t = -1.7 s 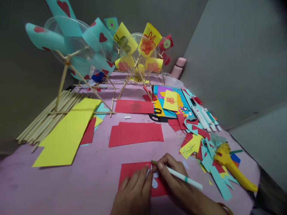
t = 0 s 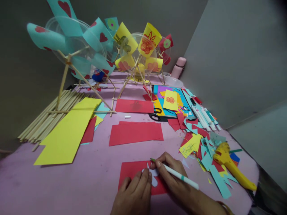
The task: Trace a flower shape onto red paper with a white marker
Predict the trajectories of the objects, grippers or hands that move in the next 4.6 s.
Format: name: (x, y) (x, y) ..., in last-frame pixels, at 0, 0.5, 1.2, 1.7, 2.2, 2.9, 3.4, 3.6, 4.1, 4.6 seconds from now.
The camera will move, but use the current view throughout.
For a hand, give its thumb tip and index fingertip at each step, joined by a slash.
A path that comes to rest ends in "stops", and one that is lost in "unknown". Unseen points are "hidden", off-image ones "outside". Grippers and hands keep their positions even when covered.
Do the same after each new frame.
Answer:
right hand: (157, 162)/(156, 171) (155, 167)/(158, 179) (156, 167)/(156, 179) (156, 166)/(156, 178) (156, 167)/(157, 178) (156, 165)/(156, 178) (155, 167)/(155, 178) (156, 166)/(156, 177) (155, 166)/(155, 176) (154, 165)/(154, 175)

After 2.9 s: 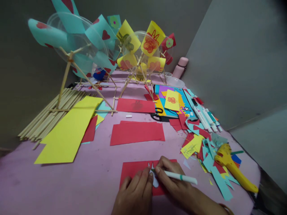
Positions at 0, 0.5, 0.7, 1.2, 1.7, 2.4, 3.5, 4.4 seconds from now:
right hand: (158, 166)/(158, 179) (157, 168)/(157, 178) (157, 167)/(158, 177) (157, 166)/(156, 176) (155, 165)/(156, 176) (154, 165)/(157, 174) (152, 164)/(154, 173) (156, 161)/(158, 172)

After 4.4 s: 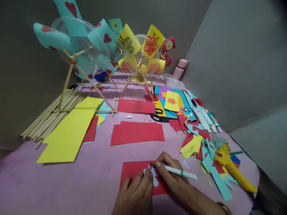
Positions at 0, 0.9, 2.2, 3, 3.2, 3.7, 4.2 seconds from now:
right hand: (156, 161)/(158, 172) (154, 165)/(154, 176) (153, 165)/(154, 177) (154, 165)/(153, 175) (153, 164)/(154, 174) (152, 162)/(155, 173) (155, 165)/(155, 176)

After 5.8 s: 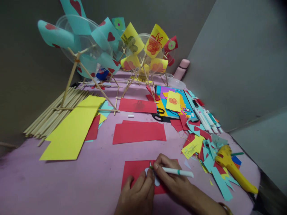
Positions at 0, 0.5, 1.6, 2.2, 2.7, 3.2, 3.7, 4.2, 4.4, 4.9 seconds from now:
white marker with green band: (172, 171) (178, 166) (184, 170) (179, 172) (178, 171) (178, 170) (179, 170) (178, 170) (179, 170) (181, 169)
left hand: (153, 189)/(155, 177) (150, 186)/(155, 179) (148, 184)/(156, 171) (147, 186)/(156, 171) (148, 185)/(156, 171) (142, 185)/(155, 170) (141, 190)/(155, 170) (140, 190)/(155, 170) (141, 189)/(155, 169) (145, 184)/(155, 170)
right hand: (156, 165)/(154, 176) (159, 158)/(163, 169) (165, 161)/(168, 173) (161, 163)/(162, 173) (163, 163)/(160, 174) (164, 162)/(162, 174) (164, 162)/(164, 173) (162, 163)/(163, 173) (163, 163)/(163, 172) (165, 161)/(168, 171)

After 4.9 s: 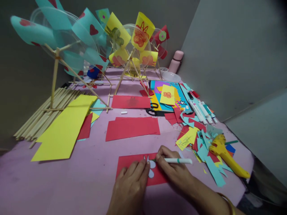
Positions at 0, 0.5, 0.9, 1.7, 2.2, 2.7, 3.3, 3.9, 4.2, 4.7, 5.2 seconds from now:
white marker with green band: (173, 161) (174, 160) (175, 160) (176, 165) (176, 166) (177, 168) (177, 169) (175, 169) (174, 170) stops
left hand: (139, 178)/(149, 164) (136, 179)/(149, 164) (136, 180)/(149, 164) (145, 178)/(152, 163) (142, 176)/(152, 163) (141, 177)/(152, 163) (139, 181)/(152, 164) (147, 171)/(154, 169) stops
right hand: (157, 155)/(160, 164) (158, 154)/(161, 163) (160, 155)/(163, 164) (161, 158)/(159, 167) (161, 160)/(158, 170) (161, 161)/(160, 172) (162, 165)/(158, 174) (158, 164)/(162, 174) (156, 165)/(160, 175) stops

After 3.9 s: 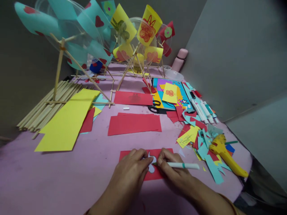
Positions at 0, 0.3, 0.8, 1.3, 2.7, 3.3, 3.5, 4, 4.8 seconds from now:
white marker with green band: (176, 165) (175, 166) (174, 165) (174, 166) (176, 162) (178, 159) (178, 159) (177, 158) (175, 167)
right hand: (159, 159)/(163, 169) (157, 160)/(161, 170) (157, 159)/(160, 169) (156, 159)/(160, 169) (162, 156)/(164, 167) (162, 154)/(165, 164) (162, 153)/(165, 162) (162, 154)/(163, 162) (157, 160)/(161, 169)

